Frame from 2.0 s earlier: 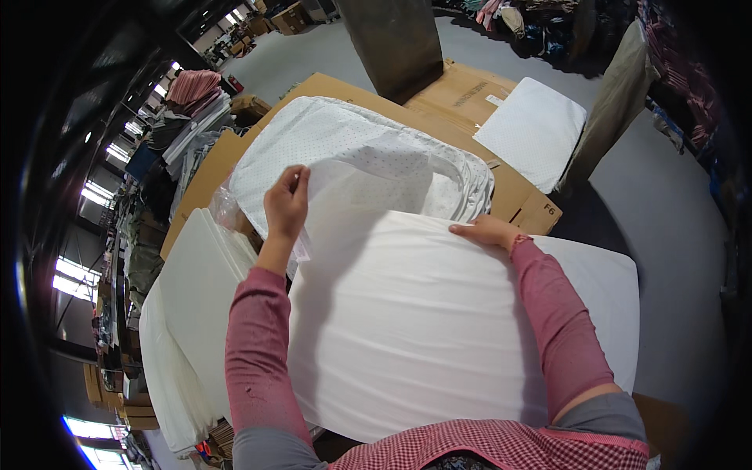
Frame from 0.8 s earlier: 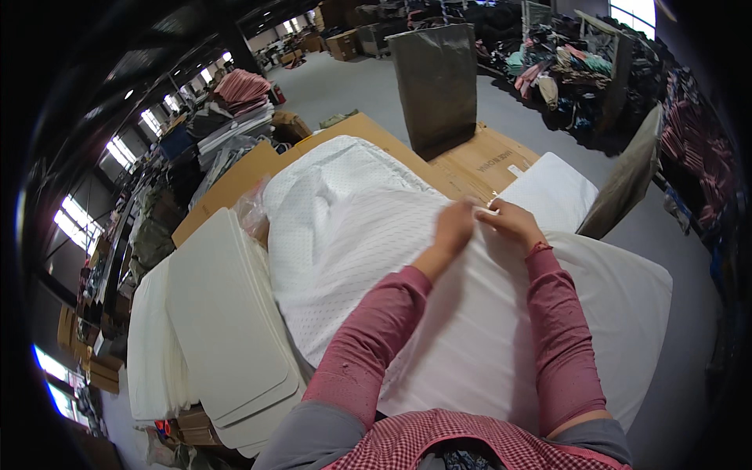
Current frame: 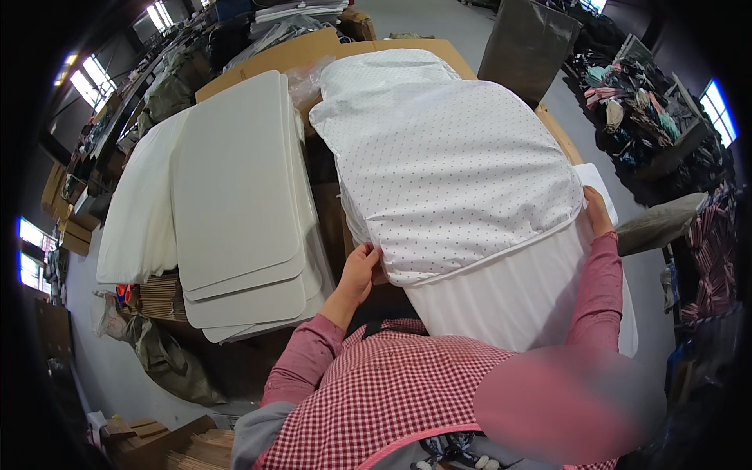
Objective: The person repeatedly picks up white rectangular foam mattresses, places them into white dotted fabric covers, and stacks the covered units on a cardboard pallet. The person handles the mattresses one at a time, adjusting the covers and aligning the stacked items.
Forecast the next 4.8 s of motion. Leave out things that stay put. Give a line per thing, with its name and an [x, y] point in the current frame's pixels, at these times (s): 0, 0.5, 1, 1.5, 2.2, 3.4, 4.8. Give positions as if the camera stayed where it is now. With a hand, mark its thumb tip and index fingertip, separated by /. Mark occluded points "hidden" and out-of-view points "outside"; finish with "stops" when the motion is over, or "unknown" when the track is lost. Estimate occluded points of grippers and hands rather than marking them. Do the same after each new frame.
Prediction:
white foam mattress: [505, 294] [563, 265] [431, 196] [428, 294] [360, 337] [368, 332] hidden
white dotted fabric cover: [452, 176] [454, 129] [425, 7] [416, 150] [420, 218] [438, 207] [424, 211]
left hand: [377, 249]/[385, 245] [412, 268]/[416, 263] [291, 84]/[294, 88] [290, 236]/[298, 236] [306, 261]/[314, 258] [298, 247]/[304, 240] [323, 337]/[341, 330]
right hand: [582, 188]/[576, 185] [609, 135]/[600, 89] [572, 67]/[569, 69] [545, 247]/[546, 245] [446, 342]/[444, 326] [424, 328]/[423, 327] [377, 315]/[374, 313]

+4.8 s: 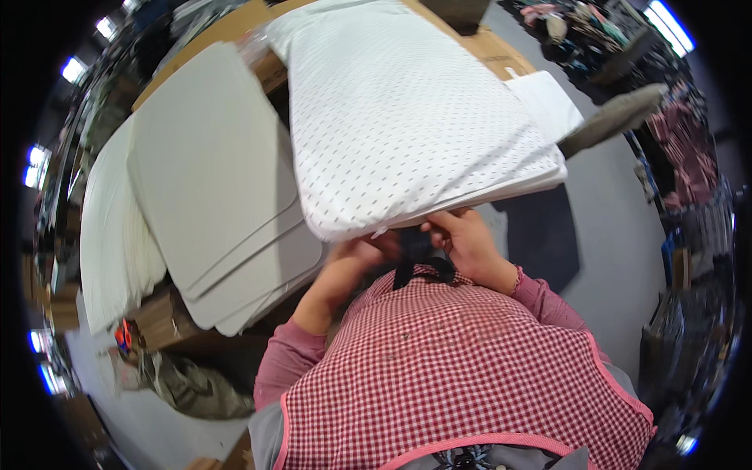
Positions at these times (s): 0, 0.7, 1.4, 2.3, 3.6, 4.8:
white dotted fabric cover: [411, 129] [396, 138] [369, 120] [386, 69] [539, 105] [539, 105]
white foam mattress: [108, 229] [108, 229] [108, 229] [108, 229] [108, 229] [114, 190]
left hand: [382, 255]/[395, 244] [360, 217]/[367, 207] [262, 202]/[279, 190] [322, 168]/[322, 148] [273, 214]/[280, 211] [102, 248]/[109, 249]
right hand: [431, 211]/[424, 214] [440, 237]/[442, 235] [519, 183]/[521, 186] [533, 107]/[511, 89] [518, 198]/[518, 198] [304, 168]/[307, 168]

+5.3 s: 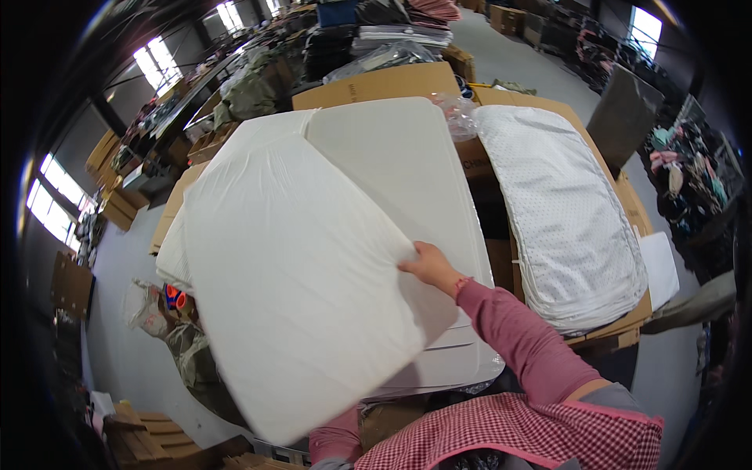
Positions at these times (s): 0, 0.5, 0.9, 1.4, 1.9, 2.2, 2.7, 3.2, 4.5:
white foam mattress: [300, 276] [375, 247] [389, 234] [568, 206] [644, 345] [629, 360] [506, 341] [570, 319] [581, 374]
white dotted fabric cover: [558, 211] [558, 211] [558, 211] [558, 211] [558, 211] [554, 211] [584, 194] [580, 195] [577, 254]
left hand: [369, 328]/[361, 312] [300, 321]/[310, 319] [315, 341]/[322, 333] [526, 262]/[534, 259] [583, 335]/[581, 325] [555, 280]/[553, 280] [592, 182]/[587, 184] [541, 276]/[542, 276] [651, 308]/[648, 303]
right hand: [400, 267]/[410, 258] [466, 275]/[475, 260] [504, 238]/[510, 245] [711, 256]/[708, 251] [706, 337]/[699, 344] [695, 359]/[687, 366] [617, 304]/[612, 317] [660, 302]/[653, 316] [660, 289]/[655, 300]

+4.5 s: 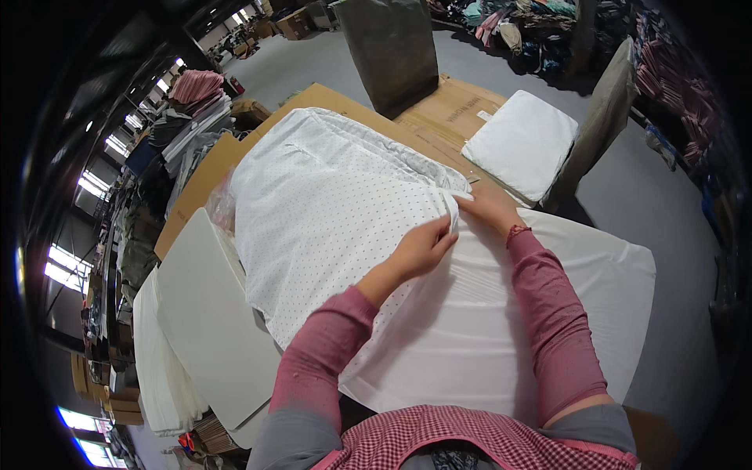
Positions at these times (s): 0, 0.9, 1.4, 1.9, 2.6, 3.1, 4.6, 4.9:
white foam mattress: [493, 311] [501, 307] [458, 253] [384, 305] [392, 405] [336, 424] hidden hidden
white dotted fabric cover: [341, 241] [383, 227] [290, 131] [286, 156] [331, 307] [317, 331] [360, 290] [354, 287]
left hand: [445, 235]/[445, 227] [365, 342]/[370, 335] [298, 291]/[296, 282] [251, 292]/[263, 284] [313, 416]/[306, 393] [315, 416]/[311, 402] [274, 396]/[271, 376] [279, 395]/[275, 380]
right hand: [454, 196]/[475, 204] [501, 147]/[505, 155] [432, 42]/[428, 35] [418, 125]/[417, 116] [469, 373]/[465, 366] [353, 426]/[350, 420] [454, 290]/[455, 284] [472, 293]/[476, 289]

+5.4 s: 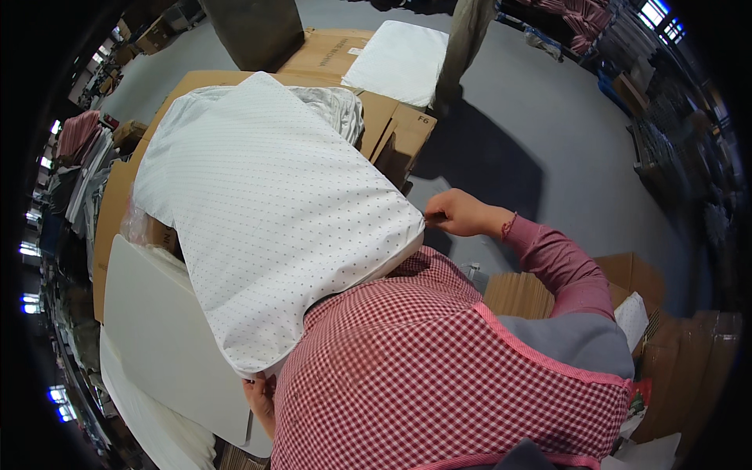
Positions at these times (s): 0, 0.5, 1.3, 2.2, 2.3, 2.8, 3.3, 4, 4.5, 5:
white foam mattress: [394, 261] [362, 293] hidden hidden hidden hidden hidden hidden hidden hidden
white dotted fabric cover: [288, 217] [291, 234] [267, 220] [266, 204] [269, 192] [293, 159] [355, 20] [394, 61] stops
white foam mattress: [141, 417] [141, 417] [141, 417] [141, 417] [141, 417] [141, 417] [141, 417] [141, 417] [141, 417] [125, 400]
left hand: [258, 370]/[248, 362] [282, 353]/[282, 342] [266, 330]/[260, 320] [203, 289]/[209, 279] [218, 281]/[226, 268] [183, 274]/[193, 237] [205, 224]/[214, 220] [225, 312]/[232, 309] [216, 401]/[218, 401] [178, 441]/[184, 442]
right hand: [430, 226]/[430, 221] [427, 228]/[428, 225] [322, 308]/[290, 312] [350, 282]/[324, 291] [348, 285]/[323, 286] [419, 204]/[410, 200] [396, 39]/[395, 38] [409, 144]/[407, 146] [426, 149]/[427, 145] [398, 232]/[398, 233]

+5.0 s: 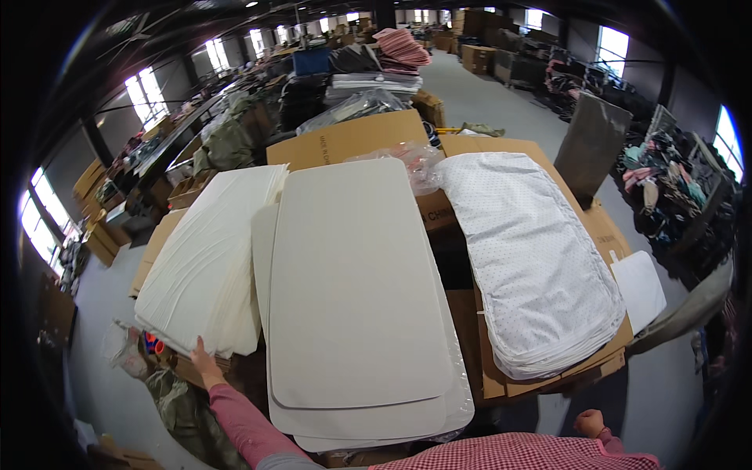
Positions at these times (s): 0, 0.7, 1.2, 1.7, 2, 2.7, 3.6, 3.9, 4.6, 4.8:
white foam mattress: [206, 253] [219, 311] [350, 319] [372, 296] [434, 271] [628, 360] [580, 377] [513, 393] [584, 382] [588, 369]
white dotted fabric cover: [535, 253] [535, 253] [535, 253] [535, 253] [535, 253] [535, 253] [537, 216] [567, 247] [559, 292] [541, 271]
left hand: [198, 339]/[198, 342] [303, 338]/[310, 346] [288, 375]/[312, 379] [265, 373]/[292, 378] [360, 390]/[372, 385] [569, 400]/[572, 391] [539, 227]/[531, 231] [559, 257]/[550, 257] [559, 407]/[557, 401] [593, 336]/[601, 315]
right hand: [578, 419]/[577, 419] [381, 340]/[378, 346] [434, 347]/[451, 337] [470, 302]/[481, 310] [565, 250]/[572, 269] [696, 334]/[685, 339] [656, 354]/[647, 370] [590, 341]/[584, 351] [634, 329]/[628, 341] [638, 314]/[634, 323]

